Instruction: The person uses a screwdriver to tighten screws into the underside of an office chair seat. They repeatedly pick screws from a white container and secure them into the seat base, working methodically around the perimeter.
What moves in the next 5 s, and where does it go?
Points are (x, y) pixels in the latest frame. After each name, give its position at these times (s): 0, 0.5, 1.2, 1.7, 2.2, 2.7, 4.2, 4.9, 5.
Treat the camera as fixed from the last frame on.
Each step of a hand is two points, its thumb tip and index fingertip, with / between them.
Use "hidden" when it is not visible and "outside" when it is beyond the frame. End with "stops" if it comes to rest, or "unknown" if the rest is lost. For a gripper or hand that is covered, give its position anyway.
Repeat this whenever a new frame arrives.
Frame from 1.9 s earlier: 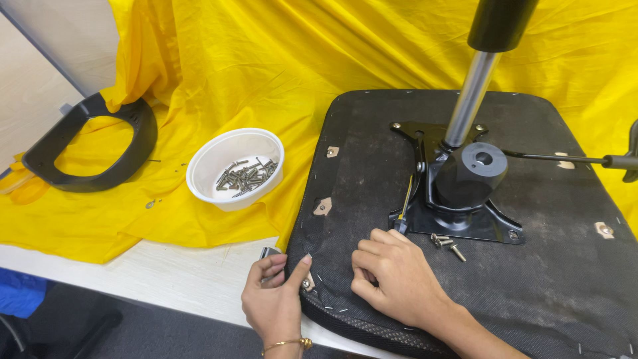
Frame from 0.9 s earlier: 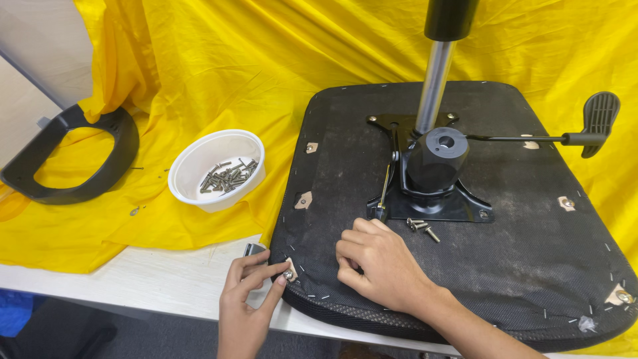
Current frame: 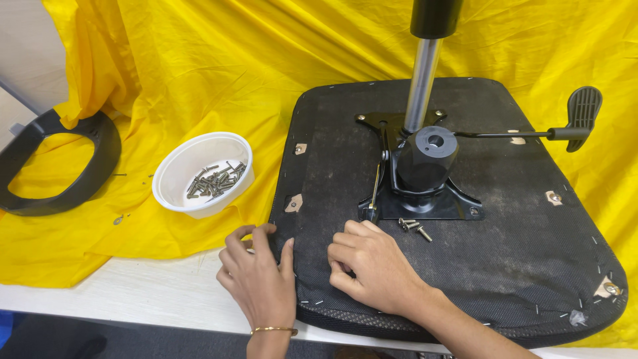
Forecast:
left hand: (291, 244)/(271, 233) (294, 215)/(277, 199) (288, 294)/(254, 245) (290, 285)/(281, 257) (301, 262)/(274, 266) (285, 284)/(260, 249) (269, 290)/(282, 269) (283, 266)/(265, 287) (283, 264)/(265, 286)
right hand: (335, 269)/(346, 272) (335, 269)/(346, 271) (336, 267)/(345, 269) (336, 271)/(345, 273) (336, 273)/(346, 276) (335, 273)/(346, 276) (341, 285)/(354, 289) stops

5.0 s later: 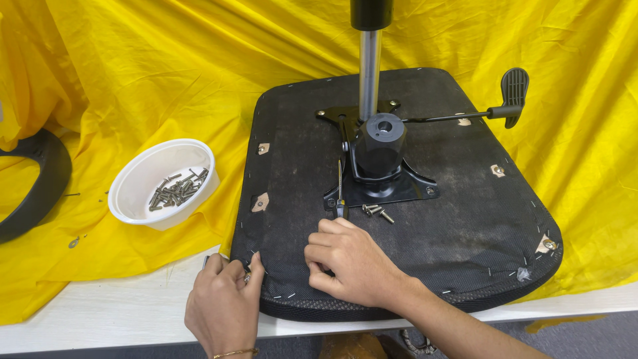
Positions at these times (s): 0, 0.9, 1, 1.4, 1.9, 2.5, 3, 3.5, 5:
silver screw: (247, 276) (248, 282) (249, 281) (251, 279) (250, 281) (248, 278) (224, 268) (290, 245) hidden
left hand: (258, 260)/(242, 284) (247, 288)/(244, 258) (248, 287)/(241, 258) (255, 284)/(253, 267) (255, 284)/(253, 272) (261, 278)/(243, 276) (236, 254)/(226, 267) (302, 242)/(297, 245) (323, 241)/(320, 231)
right hand: (313, 269)/(324, 273) (315, 271)/(326, 275) (314, 271)/(325, 275) (313, 273)/(326, 272) (315, 273)/(327, 275) (314, 272)/(325, 273) (314, 271)/(326, 274) (308, 275)/(302, 245) (324, 245)/(331, 226)

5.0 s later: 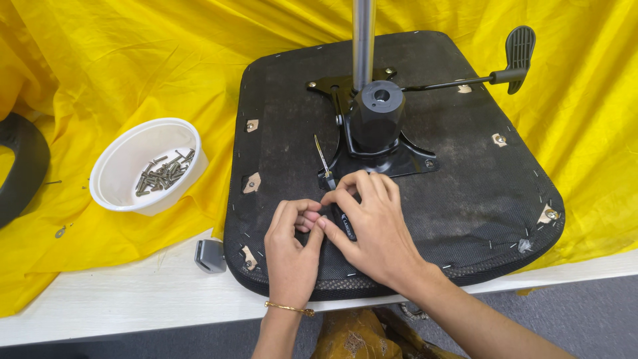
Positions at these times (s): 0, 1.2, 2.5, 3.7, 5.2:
black-handled screwdriver: (333, 189) (277, 98) (226, 64) (235, 78) (230, 63)
silver screw: (250, 126) (250, 126) (250, 126) (248, 121) (244, 113)
left hand: (322, 220)/(319, 209) (288, 184)/(260, 177) (278, 138)/(251, 122) (280, 143)/(254, 125) (281, 137)/(239, 129)
right hand: (323, 224)/(330, 203) (278, 109)/(276, 81) (232, 71)/(207, 46) (247, 63)/(249, 74) outside/(227, 45)

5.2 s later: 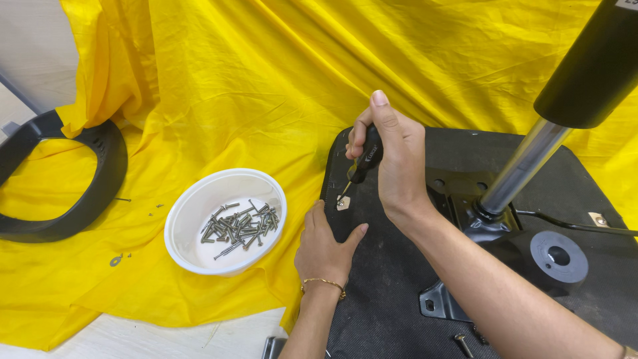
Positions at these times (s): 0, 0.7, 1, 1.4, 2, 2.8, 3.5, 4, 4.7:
black-handled screwdriver: (360, 167) (353, 175) (357, 171) (347, 167) (332, 175) hidden hidden hidden (339, 169)
left hand: (367, 227)/(319, 202) (362, 231)/(333, 197) (364, 232)/(335, 201) (364, 231)/(335, 200) (368, 230)/(334, 199) (365, 230)/(333, 202) (364, 230)/(333, 203) (357, 235)/(331, 204) (361, 231)/(335, 198)
right hand: (384, 96)/(360, 144) (353, 122)/(351, 159) (366, 113)/(363, 147) (334, 114)/(353, 150) (321, 114)/(319, 155) (327, 105)/(317, 143) (325, 104)/(317, 142) (303, 134)/(305, 172) (351, 117)/(334, 154)

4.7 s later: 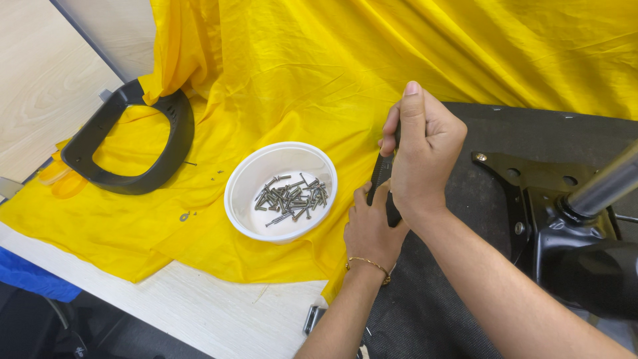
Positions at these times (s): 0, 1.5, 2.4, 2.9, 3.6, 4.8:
black-handled screwdriver: (395, 148) (392, 159) (397, 152) (402, 162) (438, 156) (415, 143)
right hand: (415, 87)/(390, 131) (385, 115)/(382, 160) (394, 100)/(383, 145) (414, 100)/(396, 142) (479, 86)/(471, 136) (446, 61)/(423, 106)

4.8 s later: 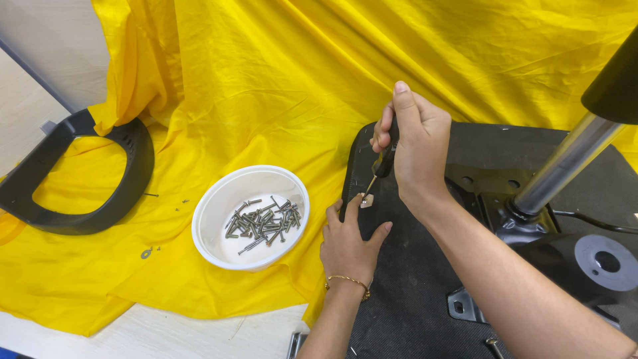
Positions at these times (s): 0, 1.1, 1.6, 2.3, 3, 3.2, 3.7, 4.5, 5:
black-handled screwdriver: (384, 162) (398, 160) (375, 168) (379, 164) (371, 160) (365, 159) (368, 166) (384, 150) (383, 152)
right hand: (404, 85)/(388, 126) (425, 87)/(424, 130) (393, 97)/(376, 135) (382, 94)/(381, 136) (382, 104)/(364, 126) (360, 109)/(345, 125) (368, 126)/(359, 150) (409, 86)/(394, 108) (404, 92)/(389, 112)

